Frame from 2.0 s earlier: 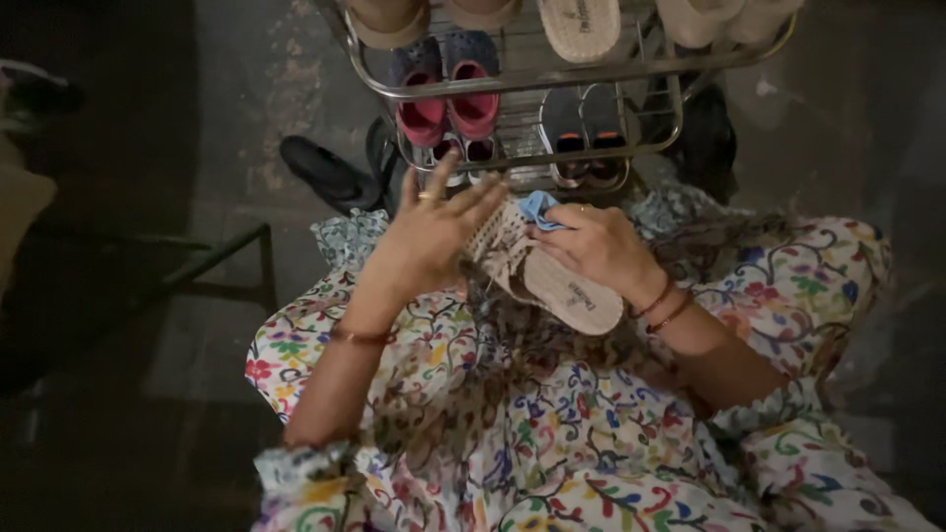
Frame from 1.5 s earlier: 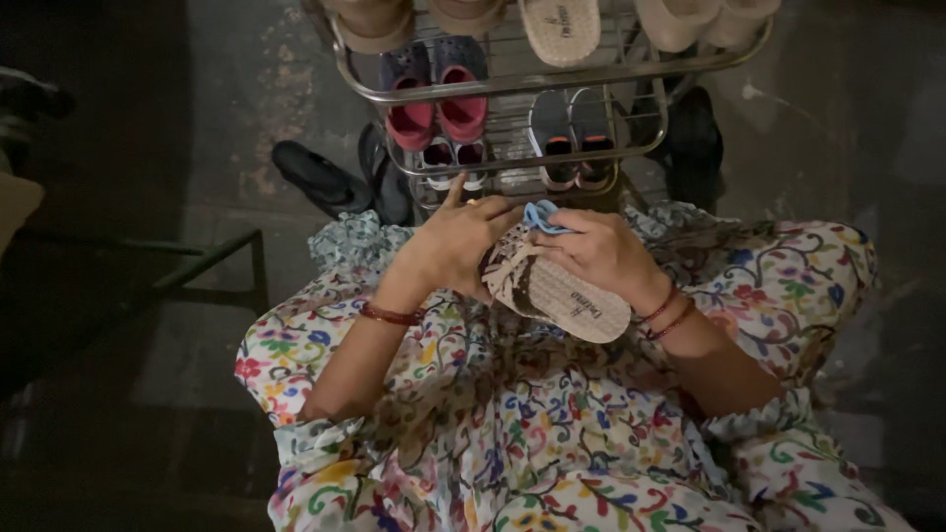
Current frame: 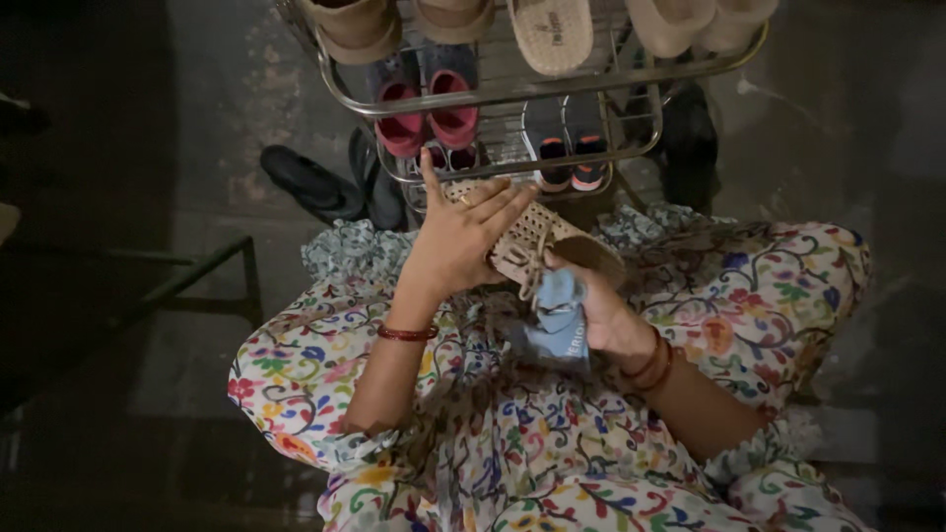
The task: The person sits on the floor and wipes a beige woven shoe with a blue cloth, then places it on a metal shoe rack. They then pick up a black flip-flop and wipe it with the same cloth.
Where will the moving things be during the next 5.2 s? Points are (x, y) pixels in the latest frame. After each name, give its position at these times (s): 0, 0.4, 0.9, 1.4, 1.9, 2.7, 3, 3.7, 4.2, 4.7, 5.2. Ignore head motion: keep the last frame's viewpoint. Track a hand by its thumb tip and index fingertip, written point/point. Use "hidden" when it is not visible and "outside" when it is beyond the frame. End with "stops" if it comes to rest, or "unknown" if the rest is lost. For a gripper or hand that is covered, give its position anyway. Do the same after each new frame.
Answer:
beige woven shoe: (532, 239) (525, 240) (514, 215) (510, 212) (533, 203) (506, 184) (515, 201) (524, 191) (529, 194) (547, 183) (549, 193)
blue cloth: (557, 318) (546, 313) (558, 307) (551, 299) (550, 292) (531, 313) (536, 290) (534, 286) (546, 286) (554, 278) (555, 285)
left hand: (501, 276)/(531, 188) (500, 233)/(538, 205) (497, 272)/(514, 268) (490, 257)/(491, 249) (491, 236)/(500, 245) (500, 232)/(504, 225) (480, 221)/(490, 228) (494, 203)/(505, 211) (505, 207)/(510, 223) (502, 186)/(515, 203) (520, 182)/(532, 194)
right hand: (551, 256)/(533, 275) (569, 238)/(560, 256) (558, 239)/(550, 249) (563, 243)/(557, 253) (553, 250)/(538, 234) (562, 222)/(521, 236) (558, 206)/(515, 207) (569, 201)/(525, 202) (565, 194)/(526, 192) (596, 184)/(551, 173) (589, 190)/(546, 181)

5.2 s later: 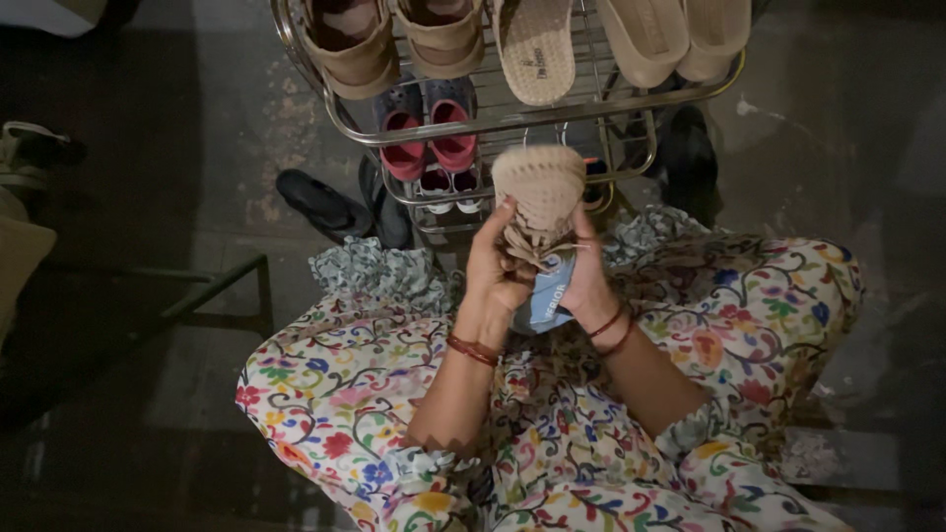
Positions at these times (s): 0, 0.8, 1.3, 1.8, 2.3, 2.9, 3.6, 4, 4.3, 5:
beige woven shoe: (538, 207) (524, 202) (521, 214) (528, 219) (520, 226) (510, 210) (516, 223) (534, 229) (532, 232) (512, 237)
blue cloth: (547, 296) (546, 290) (542, 303) (546, 290) (537, 303) (538, 292) (533, 305) (543, 303) (544, 304) (534, 310)
left hand: (509, 197)/(521, 208) (472, 216)/(490, 227) (499, 225)/(504, 241) (496, 224)/(506, 231) (498, 220)/(520, 230) (471, 214)/(492, 225) (504, 223)/(518, 237) (499, 221)/(523, 234) (490, 222)/(533, 243) (489, 227)/(521, 244)
right hand: (578, 203)/(537, 194) (578, 200)/(530, 195) (551, 223)/(513, 235) (575, 194)/(527, 201) (550, 211)/(514, 220) (558, 207)/(522, 209) (537, 235)/(515, 236) (583, 205)/(532, 207) (572, 202)/(527, 209) (555, 218)/(517, 224)

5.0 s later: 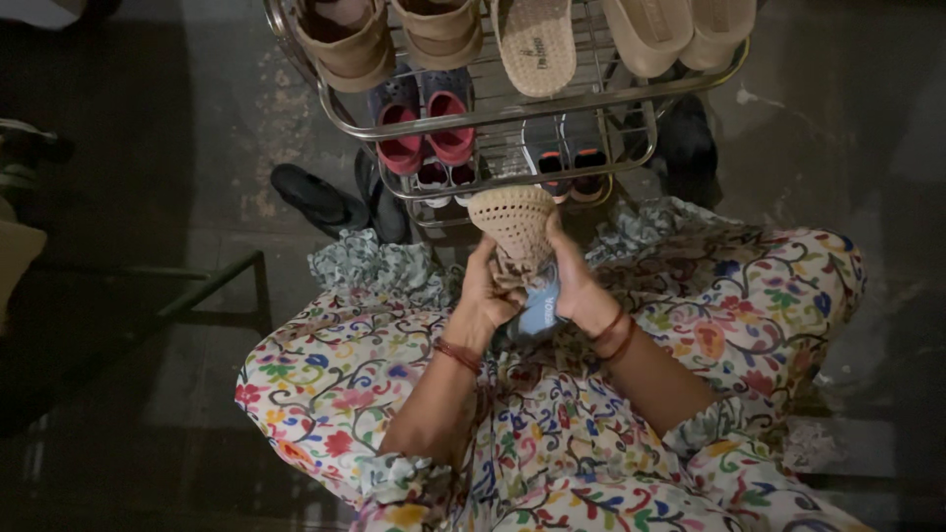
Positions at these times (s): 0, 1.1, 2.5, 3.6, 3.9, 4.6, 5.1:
beige woven shoe: (514, 233) (525, 204) (596, 150) (576, 151) (602, 133) (633, 84) (624, 91)
blue cloth: (537, 307) (541, 293) (651, 259) (721, 261) (687, 190) (731, 151) (711, 150)
beige woven shoe: (534, 38) (534, 38) (534, 38) (534, 38) (534, 38) outside outside
left hand: (491, 223)/(523, 241) (497, 231)/(504, 238) (550, 182)/(577, 186) (582, 107)/(600, 91) (618, 85)/(623, 4) outside outside
right hand: (558, 214)/(519, 220) (560, 215)/(516, 225) (624, 184)/(653, 201) (656, 203)/(651, 120) (612, 162)/(629, 111) (640, 100)/(632, 38) (631, 101)/(638, 66)

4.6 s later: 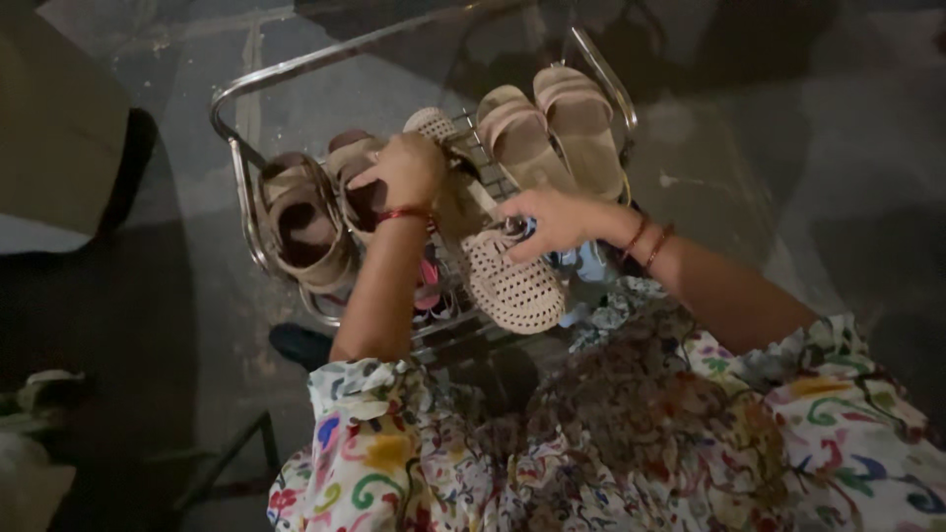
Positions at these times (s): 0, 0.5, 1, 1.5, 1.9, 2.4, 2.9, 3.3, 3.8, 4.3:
beige woven shoe: (500, 254) (496, 260) (485, 238) (482, 224) (474, 219) (465, 224) (457, 242) (464, 253) stops
blue cloth: (588, 278) (575, 281) (563, 286) (557, 286) (556, 316) (561, 328) (532, 320) (562, 356) (489, 357) (506, 414)
black flip-flop: (355, 382) (355, 382) (355, 382) (355, 382) (355, 382) (355, 382) (355, 382) (355, 382) (355, 382) (288, 344)
beige woven shoe: (448, 152) (456, 173) (461, 171) (450, 160) (452, 162) (446, 165) (443, 174) (429, 213) stops
left hand: (426, 151)/(417, 149) (445, 128)/(433, 125) (439, 144)/(447, 139) (426, 130)/(419, 110) (416, 137)/(413, 111) (430, 142)/(430, 138) (422, 151)/(428, 148) (323, 279)/(282, 255) (316, 369)/(293, 369) (334, 348)/(324, 339)
right hand: (508, 262)/(493, 223) (503, 265)/(504, 238) (492, 237)/(491, 203) (478, 217)/(474, 183) (522, 266)/(535, 224) (490, 249)/(491, 196) (466, 257)/(473, 214) (594, 284)/(574, 287) (522, 285)/(507, 288) (518, 369)/(507, 365)

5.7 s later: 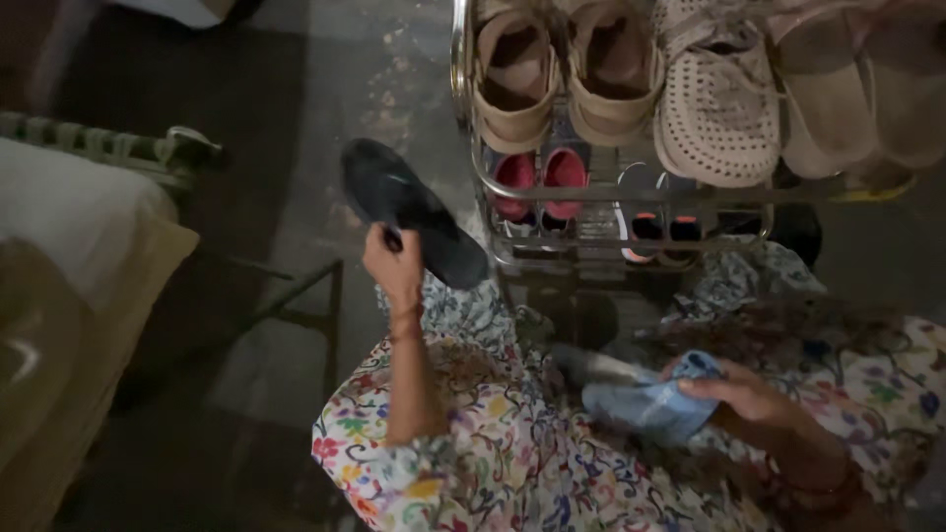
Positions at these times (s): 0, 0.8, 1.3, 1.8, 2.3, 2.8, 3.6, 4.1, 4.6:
blue cloth: (658, 402) (734, 444) (676, 479) (704, 498) (750, 435) (798, 428) (833, 419) (809, 432) (862, 395)
black flip-flop: (417, 219) (711, 377) (656, 346) (660, 355) (712, 385) (721, 395) (725, 412) (728, 413) (734, 405)
left hand: (404, 228)/(394, 234) (692, 418)/(671, 427) (617, 379)/(609, 390) (617, 377)/(611, 381) (692, 404)/(671, 399) (689, 402)/(664, 401) (668, 420)/(675, 407) (673, 420)/(679, 416) (655, 412)/(657, 404)
right hand: (689, 379)/(673, 383) (725, 438)/(745, 410) (692, 493)/(677, 452) (707, 490)/(687, 454) (761, 409)/(738, 377) (790, 388)/(814, 343) (846, 400)/(831, 373) (833, 393)/(828, 348) (868, 384)/(874, 351)

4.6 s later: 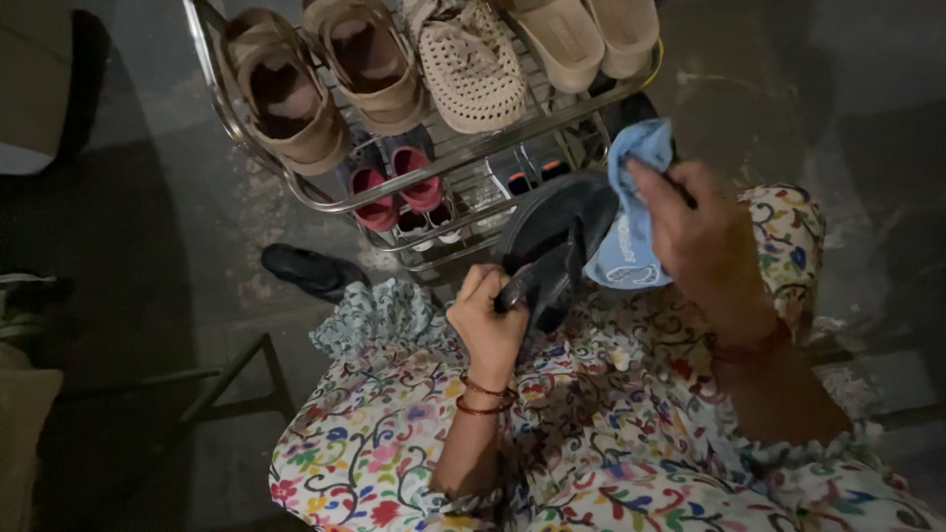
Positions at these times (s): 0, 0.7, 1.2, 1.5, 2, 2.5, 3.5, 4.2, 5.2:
blue cloth: (631, 214) (621, 230) (598, 279) (571, 256) (574, 280) (587, 333) (559, 251) (565, 270) (565, 317)
black flip-flop: (550, 259) (547, 263) (539, 267) (527, 260) (528, 257) (506, 251) (508, 256) (507, 253) (490, 243)
left hand: (507, 291)/(501, 282) (512, 291)/(503, 287) (519, 276)/(498, 292) (513, 265)/(495, 290) (518, 265)/(499, 289) (490, 257)/(474, 288) (492, 259)/(463, 293) (491, 257)/(470, 291) (478, 273)/(470, 286)
right hand: (634, 204)/(625, 174) (628, 216)/(617, 190) (606, 242)/(582, 227) (584, 259)/(563, 235) (553, 254)/(543, 215) (579, 339)/(567, 310) (552, 215)/(553, 191) (558, 238)/(553, 220) (552, 306)/(551, 260)

